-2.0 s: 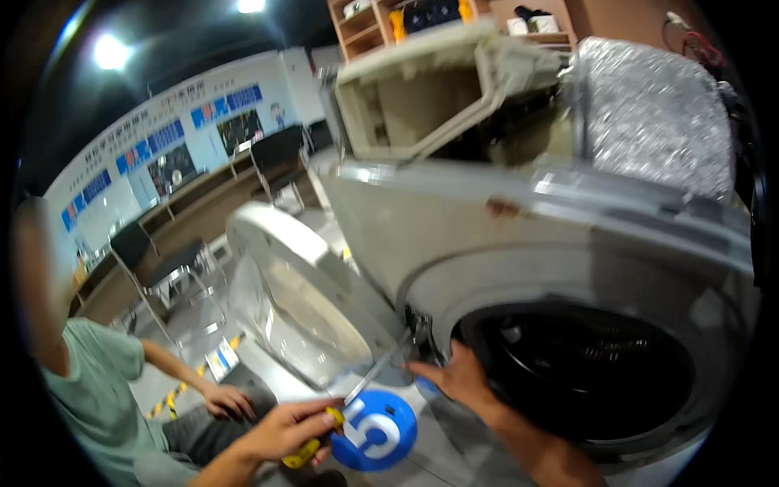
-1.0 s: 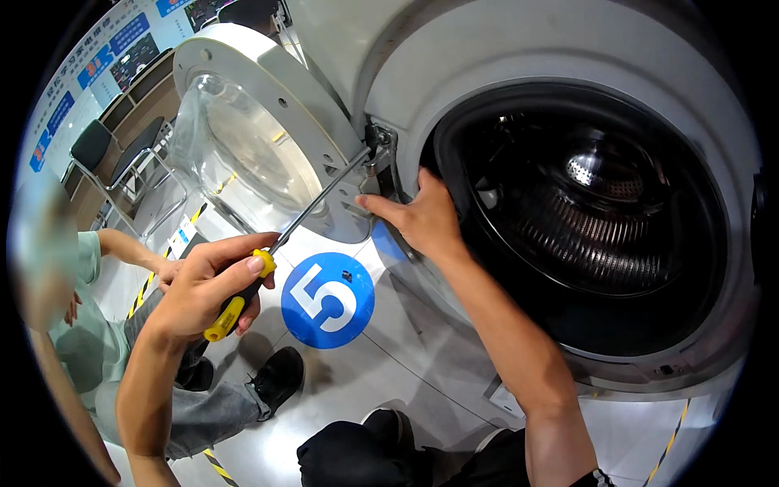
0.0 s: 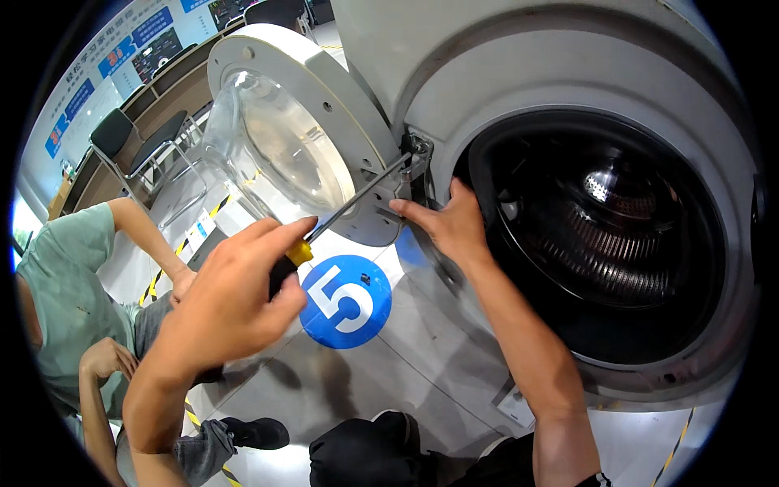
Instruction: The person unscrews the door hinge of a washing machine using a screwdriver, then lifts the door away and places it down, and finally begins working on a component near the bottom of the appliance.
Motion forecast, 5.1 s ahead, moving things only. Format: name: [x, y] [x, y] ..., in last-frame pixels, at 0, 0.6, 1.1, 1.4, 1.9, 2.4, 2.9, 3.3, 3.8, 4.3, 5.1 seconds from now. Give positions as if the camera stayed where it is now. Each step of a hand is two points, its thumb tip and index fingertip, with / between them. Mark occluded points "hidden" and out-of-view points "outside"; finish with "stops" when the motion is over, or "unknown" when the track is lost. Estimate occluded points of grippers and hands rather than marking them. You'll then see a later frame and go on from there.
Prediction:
yellow and black screwdriver: [299, 251] [300, 249] [285, 240] [284, 237] [287, 235] [283, 234] [281, 231] [288, 238] [280, 236] [294, 241] [293, 242]
left hand: [298, 275]/[313, 225] [272, 298]/[283, 230] [188, 262]/[254, 267] [241, 294]/[226, 251] [243, 284]/[226, 245] [205, 268]/[238, 247] [201, 280]/[248, 262] [232, 264]/[247, 239] [198, 256]/[254, 246] [223, 250]/[272, 247] [226, 254]/[271, 259]
right hand: [394, 205]/[424, 177] [398, 204]/[424, 182] [394, 203]/[416, 180] [394, 203]/[417, 175] [394, 205]/[421, 180] [393, 203]/[413, 180] [394, 204]/[416, 180] [393, 204]/[416, 180] [387, 205]/[405, 182] [393, 203]/[413, 173] [393, 204]/[416, 174]

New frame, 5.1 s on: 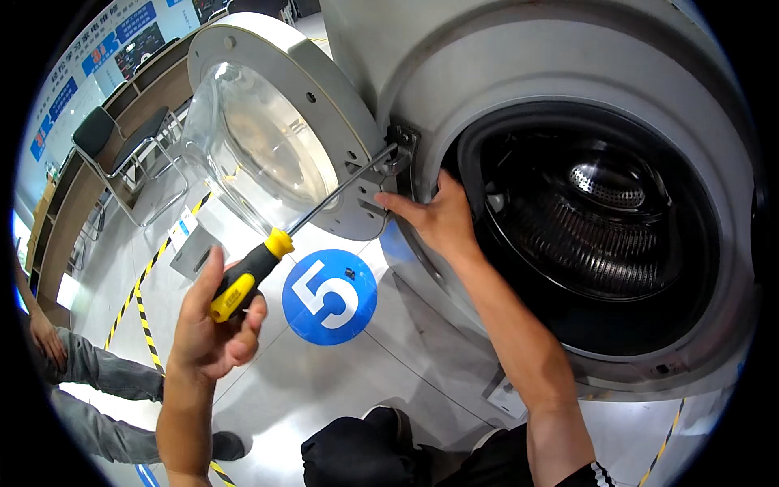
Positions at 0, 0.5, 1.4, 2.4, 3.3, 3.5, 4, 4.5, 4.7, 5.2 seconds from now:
yellow and black screwdriver: [280, 242] [277, 237] [284, 244] [328, 362] [401, 366] [408, 364] [443, 376] [460, 387] [460, 390] [455, 391]
small metal screw: hidden hidden hidden hidden hidden hidden hidden [378, 287] [373, 292] [375, 304]
left hand: [212, 256]/[257, 260] [213, 248]/[250, 235] [272, 271]/[277, 243] [325, 380]/[329, 364] [311, 377]/[309, 373] [307, 374]/[306, 370] [340, 290]/[346, 285] [368, 287]/[382, 275] [360, 292]/[376, 284] [360, 292]/[378, 297]
right hand: [381, 200]/[404, 169] [382, 202]/[406, 170] [383, 200]/[405, 169] [414, 235]/[440, 181] [395, 345]/[401, 350] [392, 338]/[405, 349] [423, 336]/[429, 366] [440, 357]/[446, 384] [438, 360]/[448, 386] [435, 363]/[445, 388]

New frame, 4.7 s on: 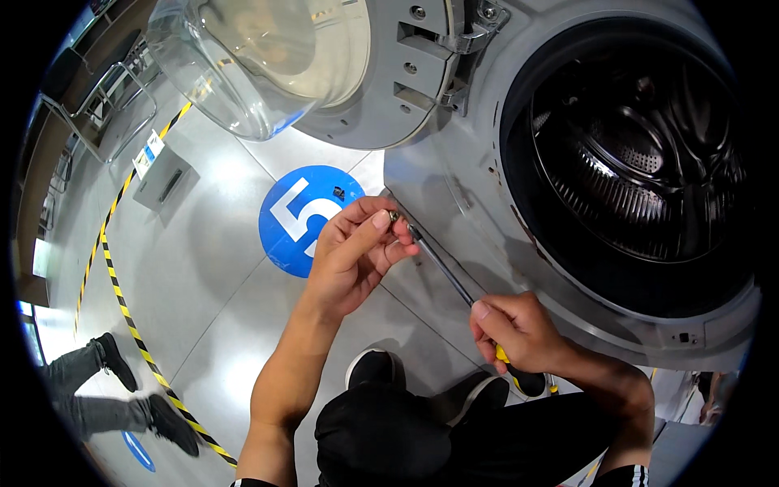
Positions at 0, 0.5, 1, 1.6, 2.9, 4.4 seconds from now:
yellow and black screwdriver: [500, 348] [494, 350] [492, 338] [498, 329] [409, 253] [331, 208]
small metal screw: [394, 215] [396, 231] [401, 223] [426, 219] [462, 111] [450, 112]
left hand: [377, 214]/[399, 204] [376, 214]/[399, 222] [386, 209]/[405, 213] [417, 203]/[434, 211] [462, 153]/[458, 169] [227, 201]/[290, 227]
right hand: [475, 309]/[482, 342] [472, 314]/[479, 345] [468, 309]/[473, 333] [480, 293]/[463, 306] [434, 191]/[420, 190] [393, 154]/[373, 152]

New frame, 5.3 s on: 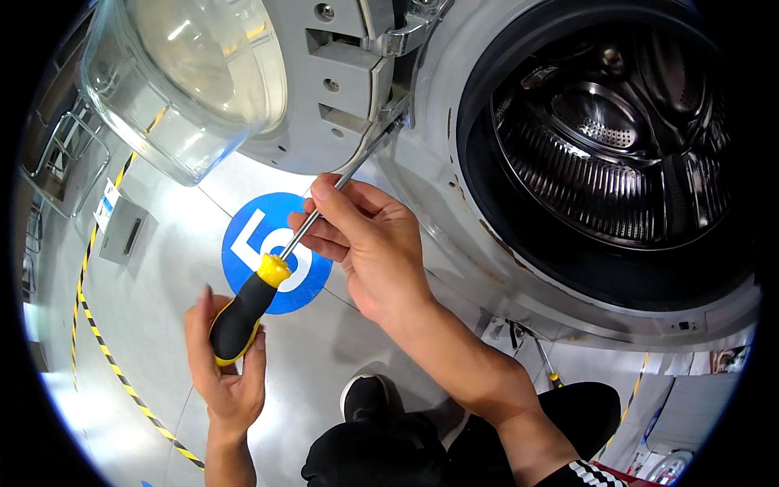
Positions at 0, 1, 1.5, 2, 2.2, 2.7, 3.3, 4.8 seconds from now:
left hand: [252, 336]/[210, 288] [246, 334]/[215, 286] [253, 351]/[230, 287] [289, 358]/[242, 288] [232, 339]/[249, 292] [203, 340]/[253, 303] [270, 336]/[247, 290] [241, 349]/[258, 305]
right hand: [327, 187]/[319, 185] [324, 192]/[312, 189] [335, 181]/[320, 186] [326, 194]/[311, 202] [331, 185]/[309, 194] [324, 203]/[306, 196] [323, 203]/[304, 219] [308, 211]/[290, 225]

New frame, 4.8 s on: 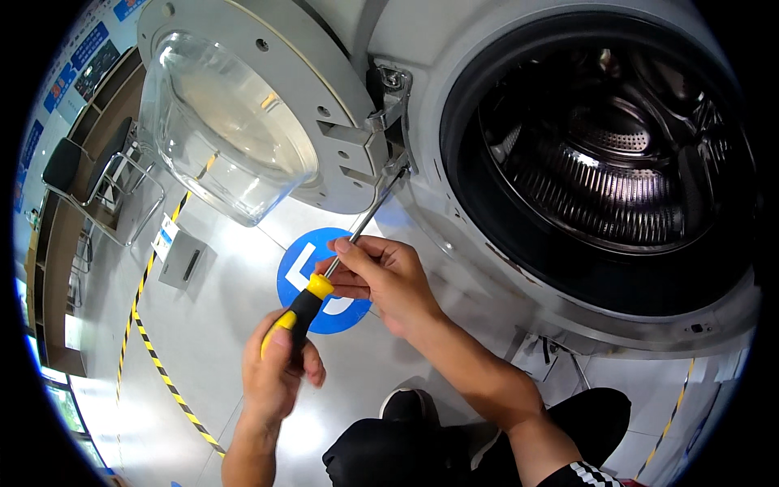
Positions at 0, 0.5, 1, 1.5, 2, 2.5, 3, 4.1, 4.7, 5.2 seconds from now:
yellow and black screwdriver: [320, 286] [331, 287] [328, 286] [334, 287] [327, 287] [328, 286] [323, 288] [316, 318] [282, 261] [283, 272]
left hand: [290, 341]/[306, 312] [323, 339]/[289, 297] [315, 338]/[297, 306] [319, 339]/[305, 311] [278, 315]/[314, 308] [279, 311]/[317, 305] [294, 307]/[323, 309] [321, 371]/[296, 325] [275, 340]/[243, 280] [277, 351]/[245, 292]
right hand: [344, 242]/[332, 252] [351, 238]/[341, 244] [354, 235]/[345, 241] [358, 231]/[345, 234] [354, 232]/[342, 238] [348, 238]/[336, 252] [345, 240]/[331, 252] [338, 263]/[320, 264] [316, 186]/[288, 193] [319, 191]/[289, 202]

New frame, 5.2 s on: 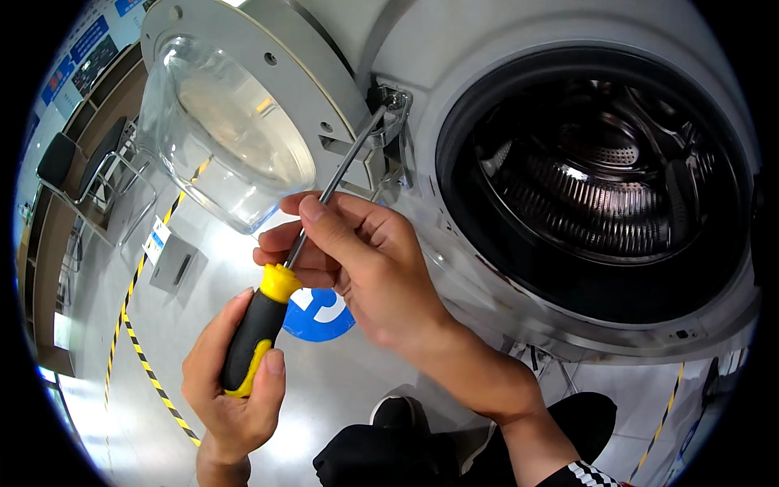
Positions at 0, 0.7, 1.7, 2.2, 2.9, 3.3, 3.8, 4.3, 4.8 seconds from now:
yellow and black screwdriver: [280, 281] [280, 286] [272, 280] [228, 238] [239, 249] [260, 255] [290, 348] [274, 443] [268, 438]
left hand: [273, 358]/[241, 301] [275, 360]/[239, 302] [259, 349]/[234, 297] [152, 280]/[193, 246] [220, 304]/[203, 257] [247, 314]/[232, 260] [191, 111]/[173, 33] outside unknown
right hand: [318, 203]/[286, 213] [317, 205]/[285, 214] [309, 202]/[280, 218] [290, 165]/[265, 200] [288, 186]/[272, 212] [297, 186]/[287, 211] [276, 290]/[279, 303] [272, 412]/[264, 409] [255, 423]/[259, 418]

